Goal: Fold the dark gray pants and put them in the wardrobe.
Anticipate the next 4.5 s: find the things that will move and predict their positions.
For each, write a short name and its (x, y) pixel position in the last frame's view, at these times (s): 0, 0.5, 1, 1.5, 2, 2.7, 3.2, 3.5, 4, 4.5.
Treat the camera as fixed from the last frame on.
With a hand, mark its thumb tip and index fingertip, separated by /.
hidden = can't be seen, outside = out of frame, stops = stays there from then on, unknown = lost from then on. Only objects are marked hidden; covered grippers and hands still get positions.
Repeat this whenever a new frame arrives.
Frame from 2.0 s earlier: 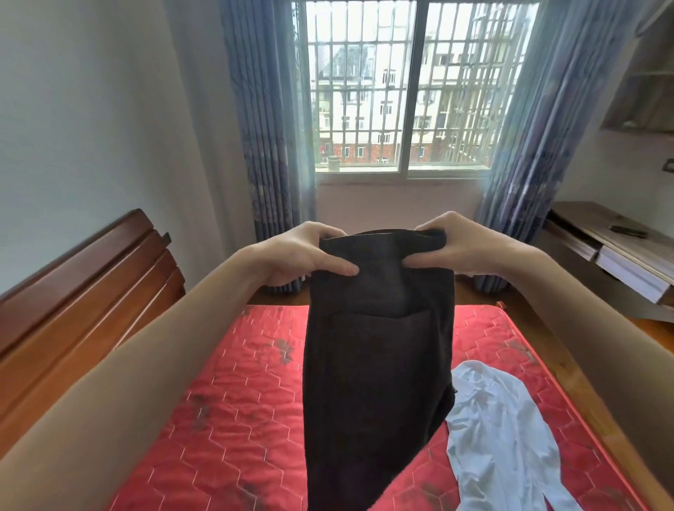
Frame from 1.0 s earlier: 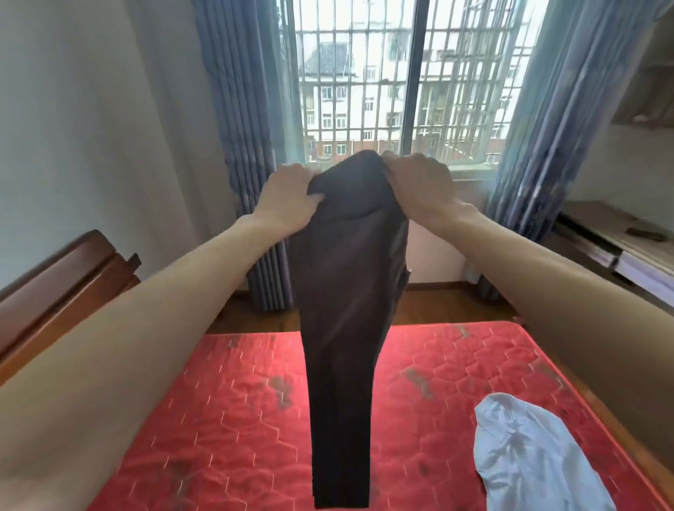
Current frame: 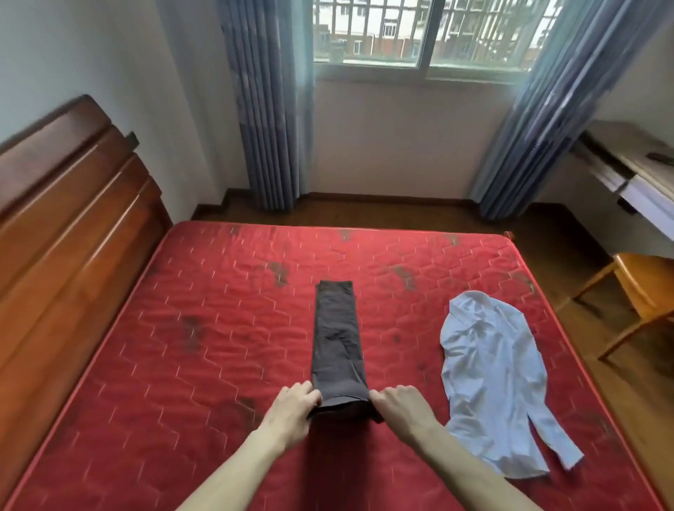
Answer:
dark gray pants: (339, 358) (339, 411) (341, 444) (345, 469) (345, 469) (345, 469) (345, 469) (345, 469) (343, 446) (342, 428)
left hand: (309, 409)/(318, 399) outside/(316, 506) outside outside outside outside outside outside outside outside
right hand: (386, 402)/(383, 400) outside outside outside outside outside outside outside outside outside

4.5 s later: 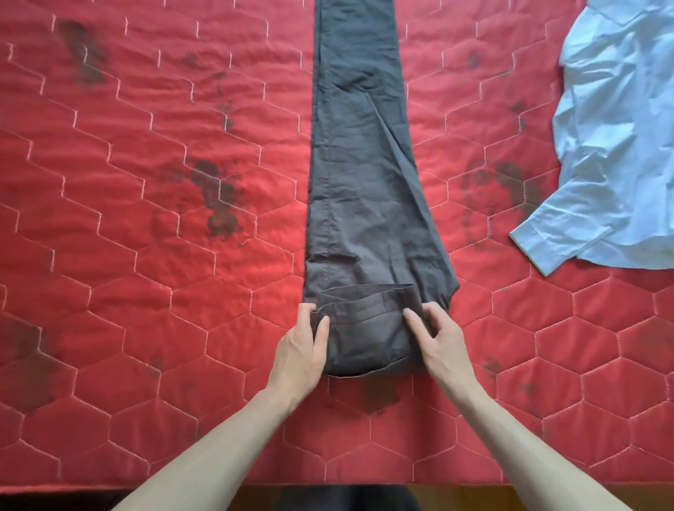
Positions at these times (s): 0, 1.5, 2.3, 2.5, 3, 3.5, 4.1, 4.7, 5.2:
dark gray pants: (366, 211) (367, 207) (360, 192) (361, 185) (360, 191) (359, 189) stops
left hand: (325, 317)/(318, 312) (344, 353)/(355, 296) (331, 322)/(357, 297) (332, 283)/(343, 281) (318, 248)/(326, 240) (320, 241)/(305, 224) (350, 261)/(338, 223) (348, 276)/(330, 229) (331, 292)/(342, 252)
right hand: (404, 314)/(411, 325) (412, 372)/(394, 305) (412, 329)/(411, 301) (419, 284)/(429, 299) (426, 228)/(423, 243) (431, 232)/(439, 216) (412, 254)/(427, 226) (437, 256)/(447, 242) (407, 289)/(396, 247)

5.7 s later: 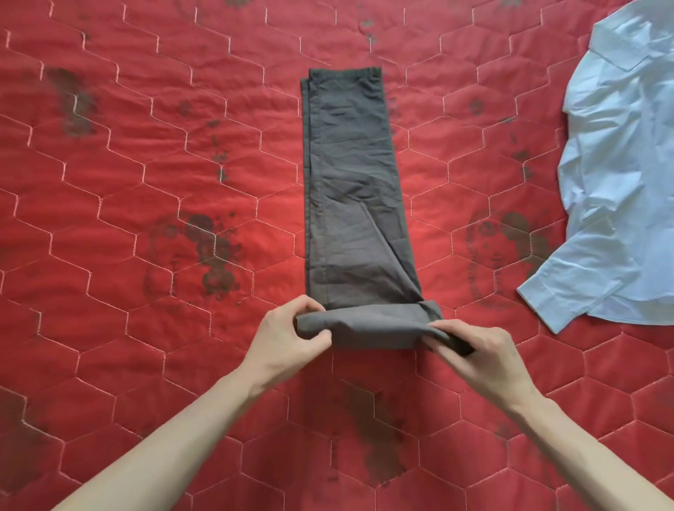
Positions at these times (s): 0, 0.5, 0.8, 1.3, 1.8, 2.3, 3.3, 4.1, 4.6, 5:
dark gray pants: (360, 237) (356, 243) (357, 240) (354, 238) (354, 242) (353, 239) (348, 246) stops
left hand: (325, 334)/(325, 323) (310, 268)/(314, 267) (307, 268)/(303, 258) (344, 295)/(340, 258) (329, 334)/(347, 275) (327, 275)/(322, 262) (313, 257)/(294, 224) (342, 272)/(333, 233) (350, 287)/(334, 239) (356, 295)/(334, 239)
right hand: (428, 337)/(428, 327) (440, 239)/(436, 244) (421, 246)/(437, 232) (404, 265)/(399, 239) (397, 334)/(384, 276) (416, 276)/(420, 270) (375, 293)/(376, 256) (364, 256)/(373, 223) (399, 258)/(414, 237) (393, 262)/(415, 251)

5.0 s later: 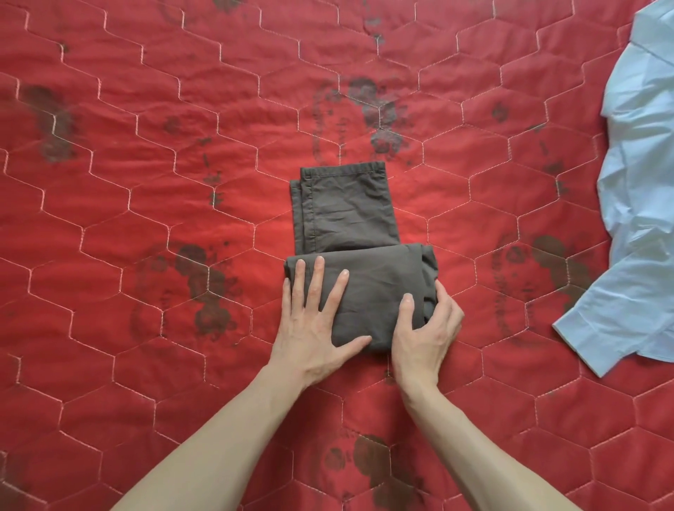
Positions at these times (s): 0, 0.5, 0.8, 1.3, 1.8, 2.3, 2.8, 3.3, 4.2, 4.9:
dark gray pants: (356, 276) (358, 275) (360, 275) (357, 271) (354, 282) (336, 262) (332, 269) (332, 276) hidden hidden
left hand: (368, 336)/(341, 271) (360, 352)/(340, 274) (350, 358)/(338, 288) (332, 340)/(346, 284) (305, 303)/(300, 299) (296, 262)/(265, 258) (303, 259)/(282, 257) (304, 287)/(303, 277) unknown
right hand: (409, 297)/(434, 283) (393, 303)/(412, 264) (388, 354)/(392, 290) (417, 334)/(396, 296) (420, 280)/(430, 242) (394, 215)/(401, 212) (387, 224)/(396, 214) (387, 224)/(372, 231) unknown

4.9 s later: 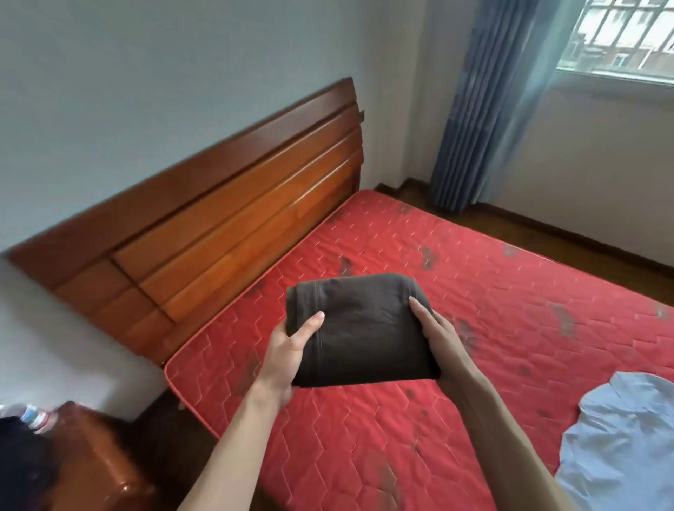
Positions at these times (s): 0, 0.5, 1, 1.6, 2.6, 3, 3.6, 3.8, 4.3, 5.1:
dark gray pants: (361, 331) (201, 385) outside outside hidden hidden hidden hidden hidden hidden
left hand: (324, 316)/(328, 310) (126, 391)/(144, 373) outside outside unknown
right hand: (405, 301)/(395, 303) (239, 342)/(239, 332) outside outside unknown

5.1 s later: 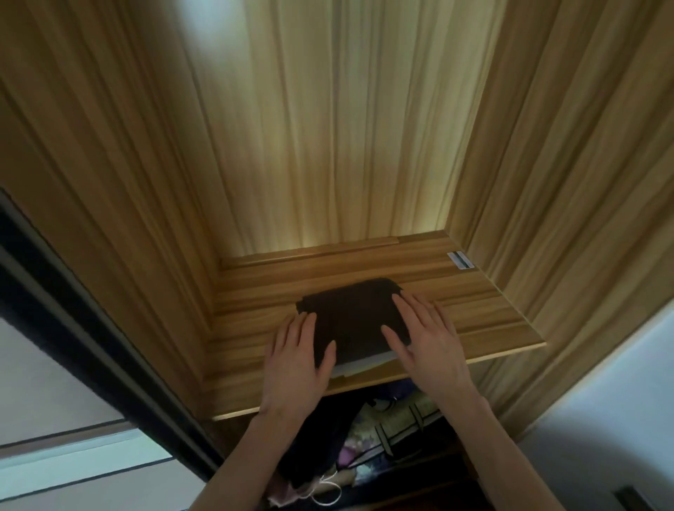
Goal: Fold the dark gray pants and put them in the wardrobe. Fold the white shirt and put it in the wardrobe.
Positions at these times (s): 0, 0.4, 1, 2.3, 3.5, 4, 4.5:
left hand: (329, 342)/(310, 318) (329, 372)/(319, 334) outside unknown
right hand: (388, 327)/(399, 299) (376, 377)/(403, 340) outside unknown

